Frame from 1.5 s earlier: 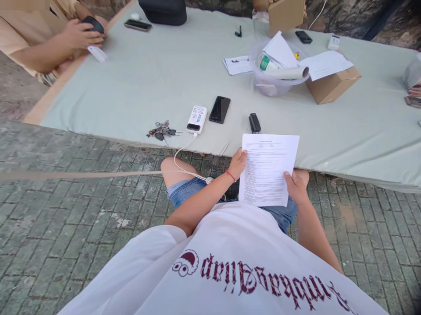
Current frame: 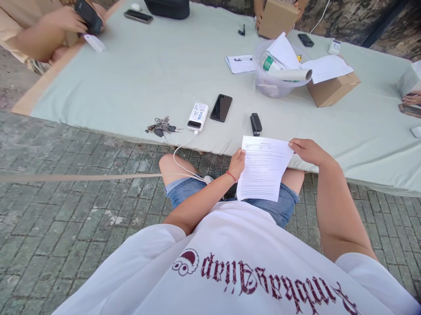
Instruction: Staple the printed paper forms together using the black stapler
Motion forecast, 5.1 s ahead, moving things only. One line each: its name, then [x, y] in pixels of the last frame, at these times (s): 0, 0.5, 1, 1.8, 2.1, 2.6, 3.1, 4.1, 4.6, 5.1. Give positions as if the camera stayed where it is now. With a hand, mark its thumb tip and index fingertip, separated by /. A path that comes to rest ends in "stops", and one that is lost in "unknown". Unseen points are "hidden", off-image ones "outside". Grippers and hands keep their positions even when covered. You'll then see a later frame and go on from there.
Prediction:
stack of printed paper forms: [263, 168] [262, 169] [266, 171] [271, 170] [270, 167] [270, 170] [270, 165] stops
left hand: [247, 148]/[249, 153] [245, 148]/[247, 153] [248, 147]/[251, 151] [248, 138]/[246, 142] [249, 136]/[246, 138] [248, 135]/[243, 137] [249, 140]/[246, 143] [253, 154]/[251, 153] [257, 157]/[255, 156] [257, 162]/[256, 162]
right hand: [286, 144]/[286, 150] [284, 156]/[277, 159] unknown

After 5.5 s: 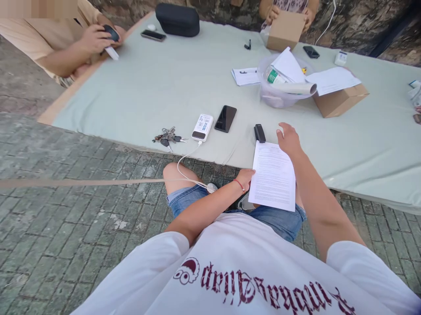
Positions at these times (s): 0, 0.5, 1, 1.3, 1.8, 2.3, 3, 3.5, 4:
stack of printed paper forms: [274, 176] [272, 177] [270, 177] [270, 179] [261, 184] [260, 184] [263, 181] [271, 182] [264, 180]
right hand: [276, 130]/[277, 125] [252, 129]/[253, 118] [256, 128]/[252, 123] [255, 123]/[256, 120] [305, 171]/[301, 171] [276, 192]/[278, 193] [277, 194]/[277, 190] [310, 204]/[311, 199] unknown

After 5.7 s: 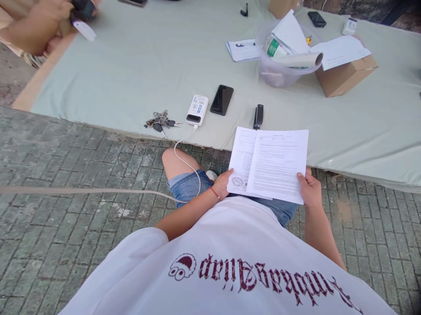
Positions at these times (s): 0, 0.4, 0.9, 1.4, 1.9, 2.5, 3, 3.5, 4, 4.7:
stack of printed paper forms: [272, 164] [258, 164] [256, 163] [254, 162] [253, 165] [255, 164] [256, 165] [263, 163] [267, 170] [263, 168]
left hand: [235, 169]/[241, 171] [233, 167]/[239, 170] [233, 166]/[240, 170] [234, 167]/[241, 170] [235, 173]/[239, 174] [241, 166]/[245, 168] [242, 170]/[243, 172] [246, 170]/[248, 175] [250, 173]/[252, 179] [253, 150]/[255, 153]
right hand: [298, 174]/[295, 171] [279, 171]/[275, 174] [274, 170]/[271, 173] [273, 172]/[274, 173] [262, 183]/[259, 179] [262, 184]/[260, 179] [266, 178]/[262, 179] [296, 142]/[291, 135] [271, 129]/[266, 134] [261, 131]/[258, 133]

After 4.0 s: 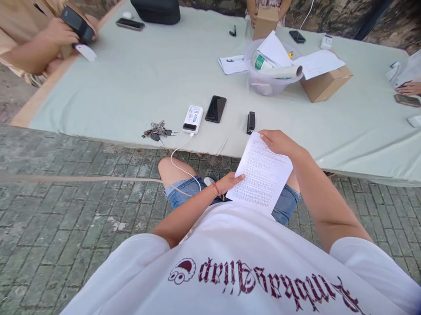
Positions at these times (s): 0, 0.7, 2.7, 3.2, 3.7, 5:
stack of printed paper forms: [261, 172] [258, 171] [253, 167] [253, 169] [256, 169] [253, 165]
left hand: [246, 176]/[248, 182] [247, 154]/[250, 157] [234, 145]/[237, 150] [237, 146]/[240, 149] [237, 138]/[234, 142] [234, 160]/[235, 163]
right hand: [262, 133]/[259, 138] [254, 135]/[251, 137] [276, 157]/[268, 157] [274, 159]/[273, 161] [277, 162]/[276, 166] [272, 159]/[272, 162]

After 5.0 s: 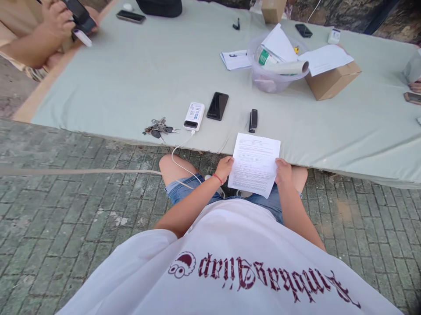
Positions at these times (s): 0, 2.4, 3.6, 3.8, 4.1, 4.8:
stack of printed paper forms: [255, 164] [263, 162] [260, 163] [256, 164] [251, 165] [253, 159]
left hand: [235, 158]/[236, 162] [248, 162]/[246, 168] [244, 163]/[242, 170] unknown
right hand: [274, 158]/[274, 161] [254, 110]/[255, 103] [261, 100]/[259, 98] [293, 121]/[290, 118] [282, 169]/[279, 170] [270, 171]/[266, 171]

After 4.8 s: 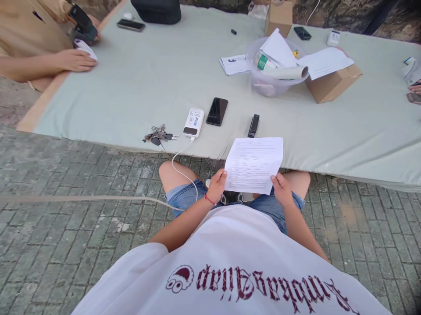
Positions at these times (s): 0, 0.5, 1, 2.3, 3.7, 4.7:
stack of printed paper forms: [253, 164] [252, 156] [250, 157] [252, 159] [260, 156] [249, 158]
right hand: [271, 177]/[267, 176] [271, 165]/[268, 165] [269, 172]/[268, 172] [272, 178]/[273, 173] [274, 175]/[276, 170] [271, 174]/[270, 172]

